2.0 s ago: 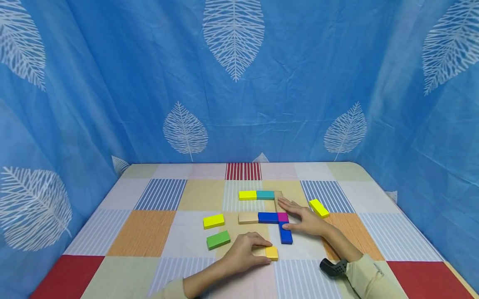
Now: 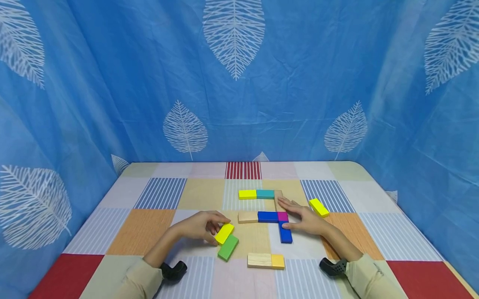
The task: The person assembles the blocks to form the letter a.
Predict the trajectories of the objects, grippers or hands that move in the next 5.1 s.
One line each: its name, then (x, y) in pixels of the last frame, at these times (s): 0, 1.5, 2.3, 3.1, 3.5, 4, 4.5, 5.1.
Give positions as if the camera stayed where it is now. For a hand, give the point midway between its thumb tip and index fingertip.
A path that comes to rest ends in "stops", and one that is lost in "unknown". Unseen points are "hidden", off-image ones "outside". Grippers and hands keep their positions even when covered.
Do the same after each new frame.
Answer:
yellow rectangular block: (225, 233) (233, 228) (233, 229) (233, 229) (232, 224) stops
green rectangular block: (228, 248) (236, 250) (236, 250) (236, 250) (236, 250) (236, 251) (237, 251) (252, 247)
left hand: (226, 235) (234, 231) (235, 231) (235, 231) (236, 230) (243, 255) (245, 256) (259, 253)

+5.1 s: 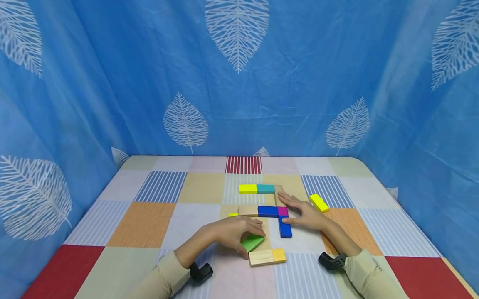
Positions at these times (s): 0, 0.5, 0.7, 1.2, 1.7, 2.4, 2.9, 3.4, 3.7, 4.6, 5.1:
left hand: (259, 248) (239, 222) (235, 224) stops

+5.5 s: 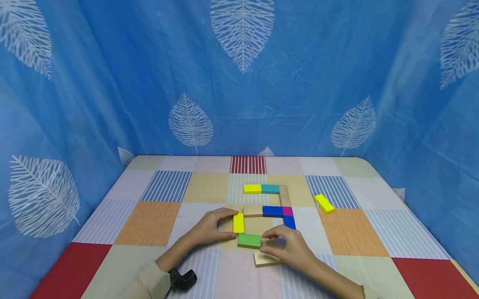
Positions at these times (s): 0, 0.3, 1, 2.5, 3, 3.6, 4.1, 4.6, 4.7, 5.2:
plain wooden block: (265, 259) (266, 258) (275, 240) stops
right hand: (262, 246) (264, 260) (274, 242) (259, 245) (259, 246) (259, 246) (260, 246) (260, 245) (263, 244) (289, 252)

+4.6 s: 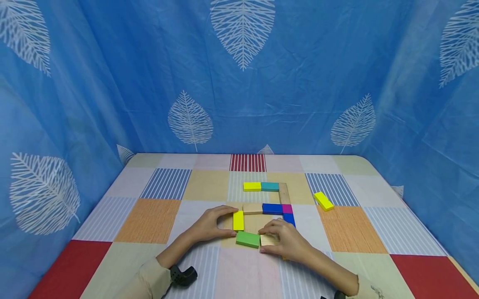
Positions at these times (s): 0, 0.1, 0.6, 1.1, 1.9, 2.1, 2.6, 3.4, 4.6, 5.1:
small orange square block: (285, 259) (285, 259) (288, 252) (293, 250) (296, 248) (295, 247) (295, 245) (292, 241) stops
right hand: (260, 243) (263, 241) (289, 249) (295, 250) (299, 250) (299, 250) (296, 248) (298, 246) (292, 237) (277, 241)

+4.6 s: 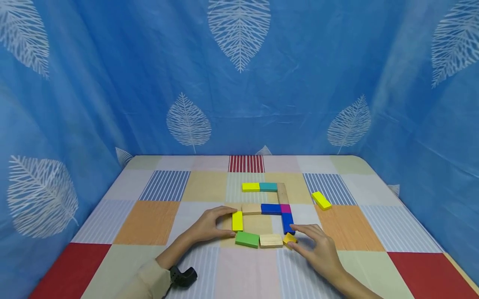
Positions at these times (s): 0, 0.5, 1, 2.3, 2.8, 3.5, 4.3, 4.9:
right hand: (291, 236) (275, 240) (274, 244) (283, 241) (257, 240) (254, 242) (313, 190) (321, 201)

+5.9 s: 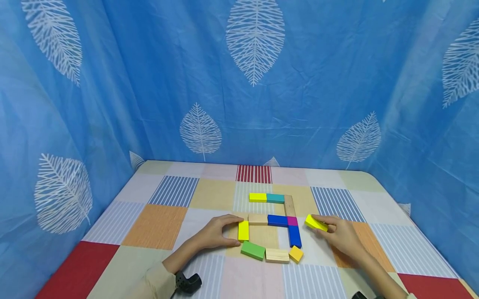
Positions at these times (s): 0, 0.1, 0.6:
yellow rectangular block: (317, 224) (315, 231) (314, 241)
right hand: (316, 224) (314, 231) (311, 243)

